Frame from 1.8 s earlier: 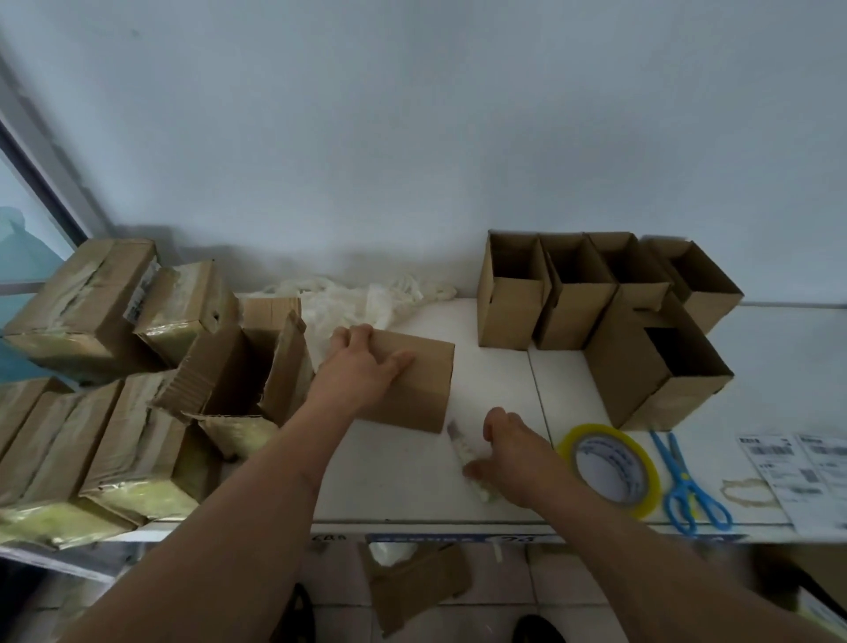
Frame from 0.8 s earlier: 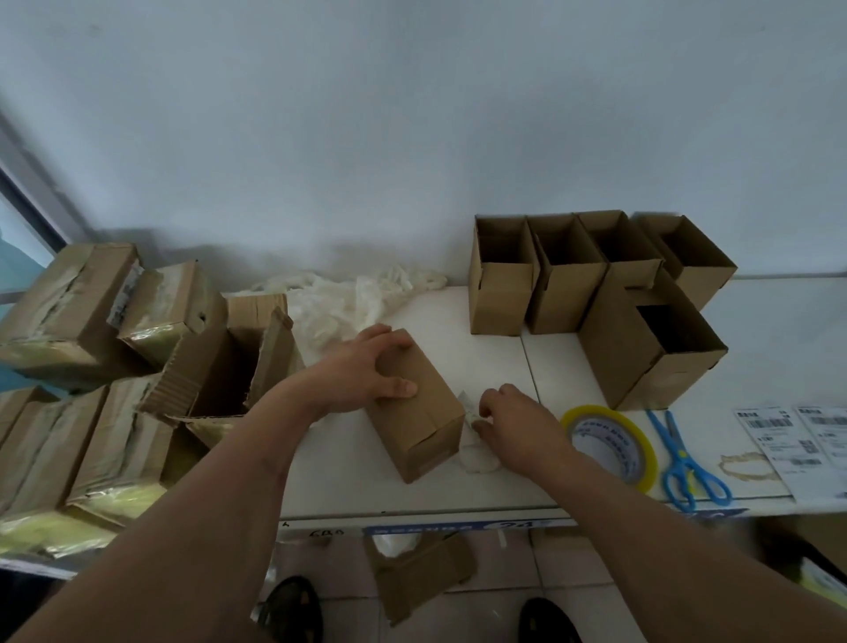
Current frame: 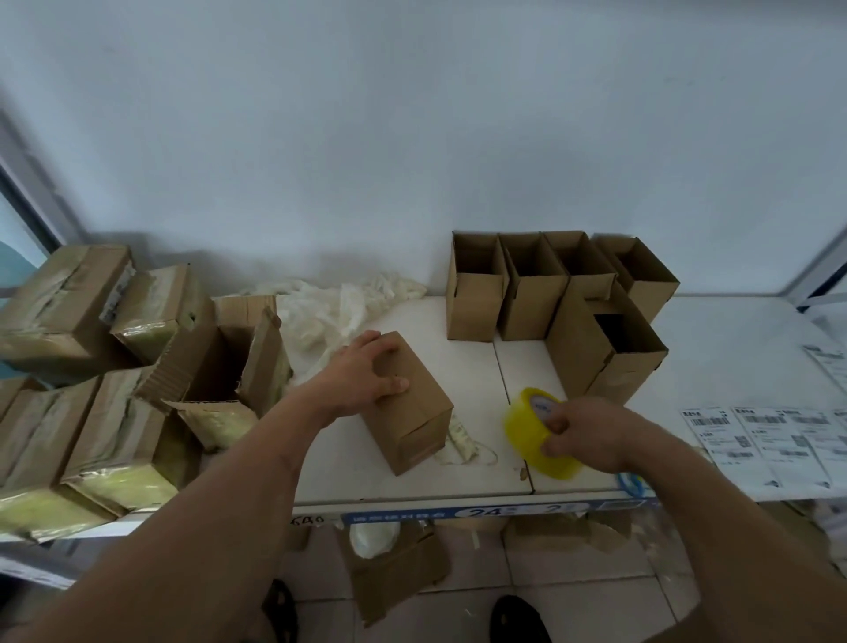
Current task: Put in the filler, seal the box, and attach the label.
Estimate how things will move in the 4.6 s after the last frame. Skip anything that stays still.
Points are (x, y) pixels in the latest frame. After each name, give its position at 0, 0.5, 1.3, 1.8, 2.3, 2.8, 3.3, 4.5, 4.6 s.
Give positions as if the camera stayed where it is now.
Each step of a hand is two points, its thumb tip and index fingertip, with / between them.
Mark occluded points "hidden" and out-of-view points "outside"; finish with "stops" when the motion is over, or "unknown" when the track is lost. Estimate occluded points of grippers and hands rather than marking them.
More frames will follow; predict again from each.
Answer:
small closed cardboard box: (405, 406) (409, 407) (412, 414) (400, 423) stops
yellow tape roll: (541, 432) (486, 369) (466, 341) (428, 365) (415, 363) (424, 366) (444, 392) (419, 378) (420, 378)
left hand: (407, 380)/(399, 340) (408, 378)/(399, 337) (399, 370)/(404, 355) (382, 284)/(402, 333) (392, 316)/(386, 330) (374, 317)/(368, 334) (374, 327)/(375, 340) (350, 315)/(356, 331) (352, 320)/(357, 332)
right hand: (540, 445)/(567, 448) (490, 358)/(481, 354) (498, 300)/(483, 328) (449, 316)/(443, 332) (423, 302)/(439, 344) (396, 322)/(403, 330) (402, 324)/(415, 359) (388, 316)/(401, 336) (388, 316)/(400, 336)

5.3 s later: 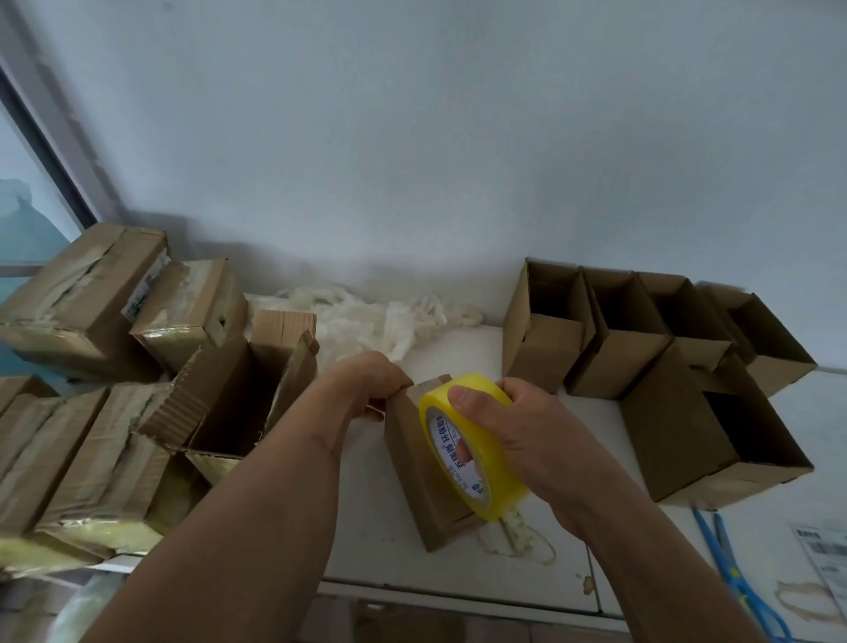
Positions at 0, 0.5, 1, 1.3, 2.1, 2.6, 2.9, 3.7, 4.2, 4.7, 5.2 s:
small closed cardboard box: (426, 467) (429, 484) (429, 465) (437, 465) (452, 448) (452, 446) (453, 444) (457, 428) (458, 414) stops
yellow tape roll: (472, 445) (466, 449) (525, 539) (533, 582) (503, 577) (478, 587) (470, 581) (463, 573) (449, 552) (444, 537) (446, 537)
white utility knife: (516, 533) (516, 533) (516, 533) (516, 533) (516, 533) (516, 533) (516, 533) (516, 533) (516, 533) (504, 491) (538, 447)
left hand: (401, 391)/(402, 398) (450, 398)/(441, 394) (471, 372)/(440, 393) (472, 372)/(438, 391) (511, 445)/(464, 391) (513, 492)/(459, 386) (513, 488)/(467, 404) (491, 480)/(467, 386) (483, 469)/(468, 378) (470, 463)/(449, 366) (457, 462)/(432, 478)
right hand: (459, 375)/(467, 400) (464, 384)/(462, 412) (512, 464)/(511, 491) (509, 510)/(512, 535) (489, 519)/(489, 535) (479, 545)/(460, 535) (463, 522)/(455, 536) (471, 508)/(446, 515) (468, 483)/(448, 510) (506, 508)/(514, 491) (532, 452)/(537, 454)

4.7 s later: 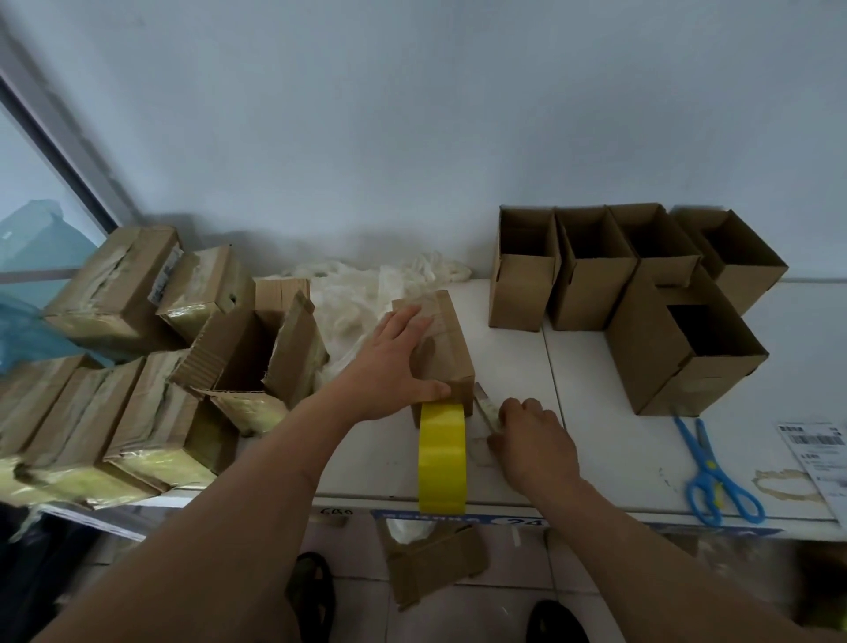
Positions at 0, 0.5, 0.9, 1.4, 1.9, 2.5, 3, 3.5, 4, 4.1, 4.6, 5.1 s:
small closed cardboard box: (437, 351) (435, 351) (419, 347) (425, 340) (422, 346) (424, 350) (424, 350) (419, 350) (433, 337) stops
yellow tape roll: (442, 459) (444, 459) (450, 463) (442, 465) (440, 475) (451, 473) (449, 473) (435, 485) (413, 460) (416, 454) (421, 453) (426, 454)
white utility knife: (487, 411) (499, 358) (454, 351) (439, 350) (439, 349) (465, 399) (500, 423) (637, 479) stops
left hand: (451, 386)/(428, 308) (439, 387)/(424, 407) (455, 394)/(441, 410) (448, 393)/(439, 403) (433, 410)/(439, 412) (439, 412)/(444, 408) (441, 410)/(444, 406) (430, 414)/(436, 412) (406, 383)/(417, 388) (404, 379)/(414, 380) (410, 385)/(420, 381) (419, 397)/(426, 384)
right hand: (494, 429)/(502, 415) (503, 370)/(508, 372) (440, 379)/(450, 353) (421, 377)/(449, 369) (442, 355)/(451, 355) (472, 387)/(466, 396) (502, 414)/(492, 389) (432, 385)/(422, 354) (432, 369)/(439, 342) (431, 361)/(439, 341) (432, 393)/(427, 397) (436, 390)/(427, 404)

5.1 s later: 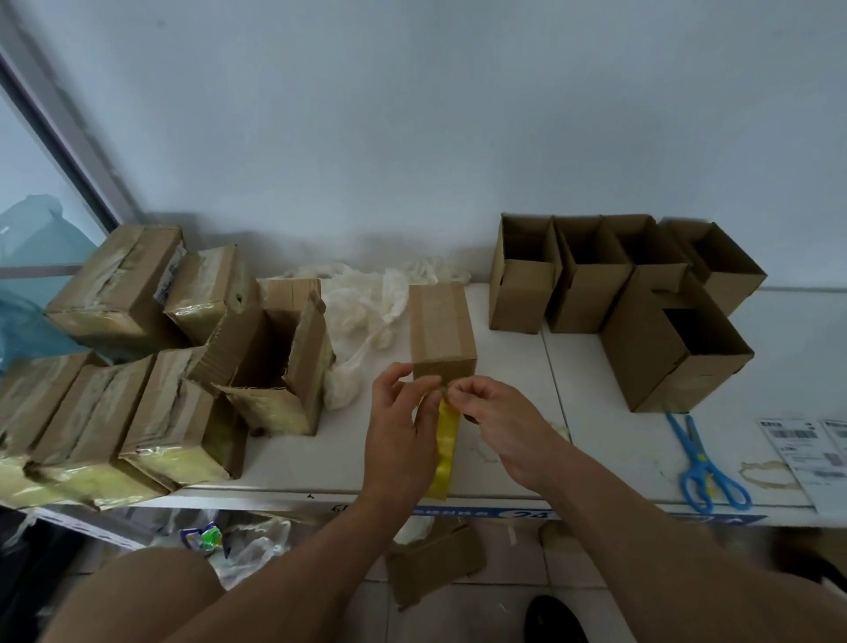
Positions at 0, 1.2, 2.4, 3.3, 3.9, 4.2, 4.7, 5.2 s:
small closed cardboard box: (442, 334) (442, 334) (572, 372) (723, 437) (702, 451) (698, 449) (691, 452) (685, 451)
yellow tape roll: (441, 448) (388, 438) stops
white shipping label: (807, 459) (807, 459) (807, 459) (807, 459) outside outside outside outside
left hand: (435, 393)/(441, 381) (464, 418)/(446, 421) (609, 414)/(555, 368) (810, 507)/(688, 427) (768, 466)/(685, 407) (763, 462)/(677, 397) (746, 463)/(685, 384) (692, 376)/(664, 353)
right hand: (451, 387)/(441, 400) (494, 386)/(489, 390) (661, 426)/(657, 439) outside (820, 486)/outside (826, 492)/outside (845, 486)/outside outside

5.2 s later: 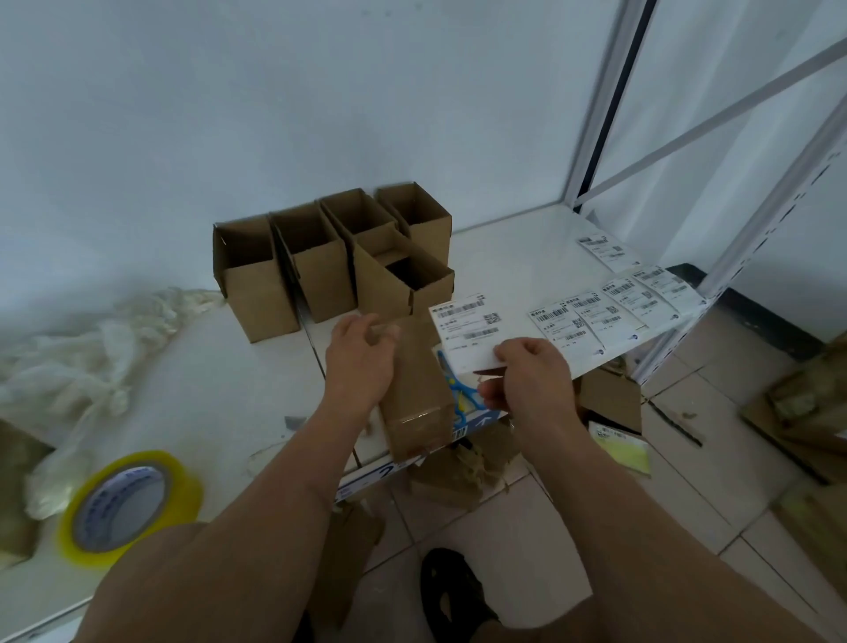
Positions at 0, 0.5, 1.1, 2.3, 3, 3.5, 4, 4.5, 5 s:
small closed cardboard box: (410, 387) (405, 393) (403, 398) (372, 404) stops
white shipping label: (471, 334) (409, 359) (404, 363) (367, 375) stops
left hand: (392, 323)/(376, 310) (337, 301)/(366, 315) (355, 313)/(368, 319) (318, 315)/(343, 344) (318, 325)/(338, 353) (328, 331)/(341, 345) (330, 333)/(340, 343) (329, 329)/(334, 341) (352, 389)/(344, 375)
right hand: (504, 345)/(502, 343) (439, 356)/(435, 360) (435, 366)/(432, 370) (395, 367)/(398, 380) (391, 370)/(394, 384) (395, 372)/(399, 385) (397, 376)/(406, 376) (397, 374)/(404, 370) (396, 371)/(401, 366)

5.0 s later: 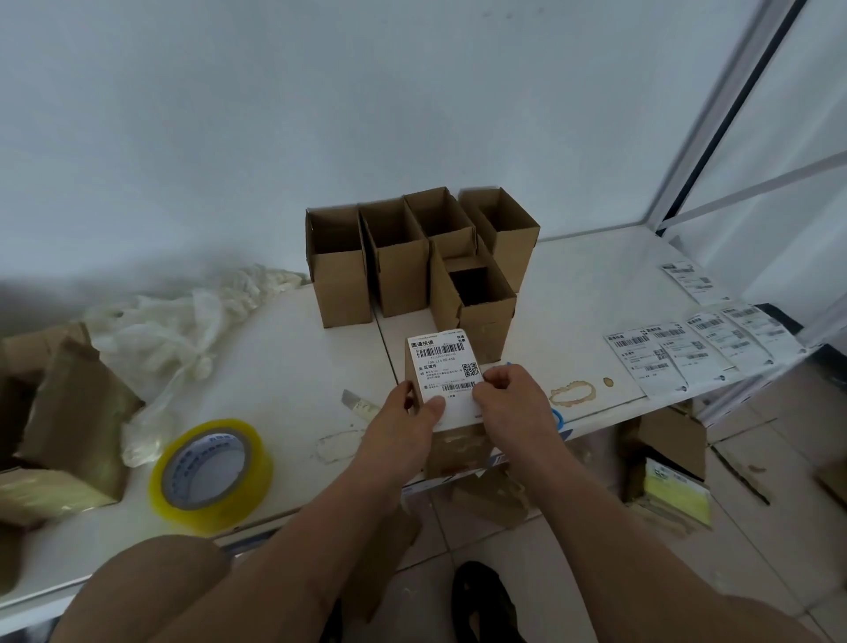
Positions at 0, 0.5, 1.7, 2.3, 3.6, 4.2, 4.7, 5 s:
open cardboard box with raised flap: (472, 296) (472, 296) (472, 296) (472, 296) (472, 296) (492, 291) stops
left hand: (436, 391)/(425, 375) (439, 389)/(431, 372) (441, 397)/(433, 384) (440, 398)/(435, 387) (445, 407)/(435, 386) (449, 411)/(446, 393) (445, 411)/(446, 406) (444, 410)/(446, 418)
right hand: (477, 378)/(483, 374) (427, 333)/(456, 354) (440, 341)/(467, 355) (438, 348)/(455, 364) (418, 335)/(467, 325) (412, 325)/(469, 328) (435, 340)/(473, 344) (449, 357)/(473, 362)

